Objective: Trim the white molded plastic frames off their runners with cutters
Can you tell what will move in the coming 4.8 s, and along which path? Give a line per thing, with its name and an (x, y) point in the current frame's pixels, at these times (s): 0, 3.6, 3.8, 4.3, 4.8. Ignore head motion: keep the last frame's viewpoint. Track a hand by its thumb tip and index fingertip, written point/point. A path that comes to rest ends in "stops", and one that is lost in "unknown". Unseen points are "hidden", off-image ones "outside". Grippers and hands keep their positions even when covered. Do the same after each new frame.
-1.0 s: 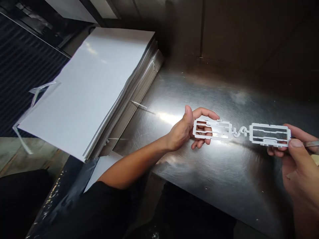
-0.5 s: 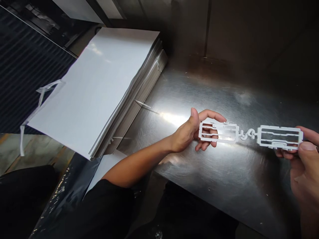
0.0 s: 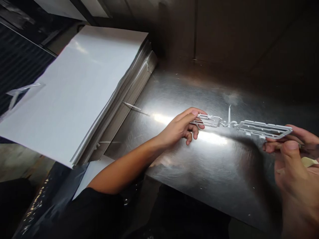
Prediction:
white molded plastic frame: (207, 121) (201, 133) (202, 133) (203, 135) (209, 147)
white molded plastic frame: (264, 130) (256, 135) (260, 136) (266, 136) (281, 148)
white curved plastic runner: (229, 123) (225, 134) (226, 134) (228, 135) (236, 147)
cutters with cream handles: (307, 156) hidden outside outside outside
left hand: (202, 110)/(205, 116) (205, 119)/(201, 129) (207, 117)/(202, 129) (209, 116)/(208, 134) (216, 148)/(220, 144)

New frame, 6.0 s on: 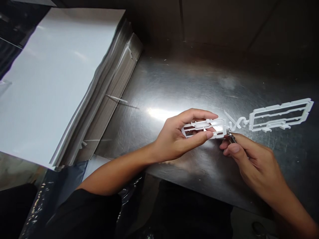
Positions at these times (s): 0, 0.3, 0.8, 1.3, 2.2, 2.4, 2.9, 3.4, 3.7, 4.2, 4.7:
white molded plastic frame: (203, 129) (204, 130) (205, 131) (203, 132) (197, 150) (195, 165) (186, 165) (187, 161) stops
white molded plastic frame: (280, 116) (280, 120) (281, 120) (271, 122) (249, 87) (222, 106) (227, 129) (220, 120) (220, 121) (221, 123) (221, 124)
white curved plastic runner: (238, 123) (240, 126) (240, 126) (235, 127) (243, 129) (254, 124) (262, 130) (258, 117) (258, 118) (259, 122) (257, 123)
cutters with cream handles: (232, 137) (232, 138) (232, 139) (228, 140) (251, 147) (285, 135) (309, 129) (246, 134) stops
left hand: (218, 136)/(216, 119) (217, 138)/(219, 121) (217, 140)/(220, 121) (219, 134)/(215, 117) (277, 106)/(233, 109) (259, 123)/(235, 129) (231, 133)/(223, 123) (225, 121)/(215, 114) (228, 122)/(215, 116) (229, 125)/(217, 118) (227, 124)/(217, 118)
right hand: (227, 143)/(222, 149) (227, 144)/(223, 152) (227, 146)/(226, 153) (225, 145)/(235, 159) (233, 149)/(233, 143) (252, 132)/(249, 129) (267, 126)/(266, 120) (248, 139)/(252, 114) (247, 139)/(250, 115) (247, 139)/(249, 114) (244, 138)/(255, 111)

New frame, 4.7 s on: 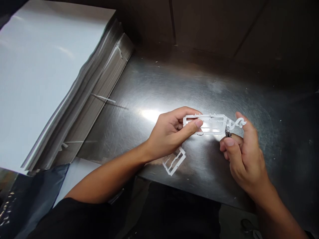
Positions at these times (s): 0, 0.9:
white molded plastic frame: (174, 161) (153, 149)
white molded plastic frame: (205, 125) (197, 107)
white curved plastic runner: (236, 123) (229, 124)
left hand: (209, 124)/(203, 119) (197, 115)/(204, 119)
right hand: (226, 137)/(236, 113) (221, 136)/(227, 124)

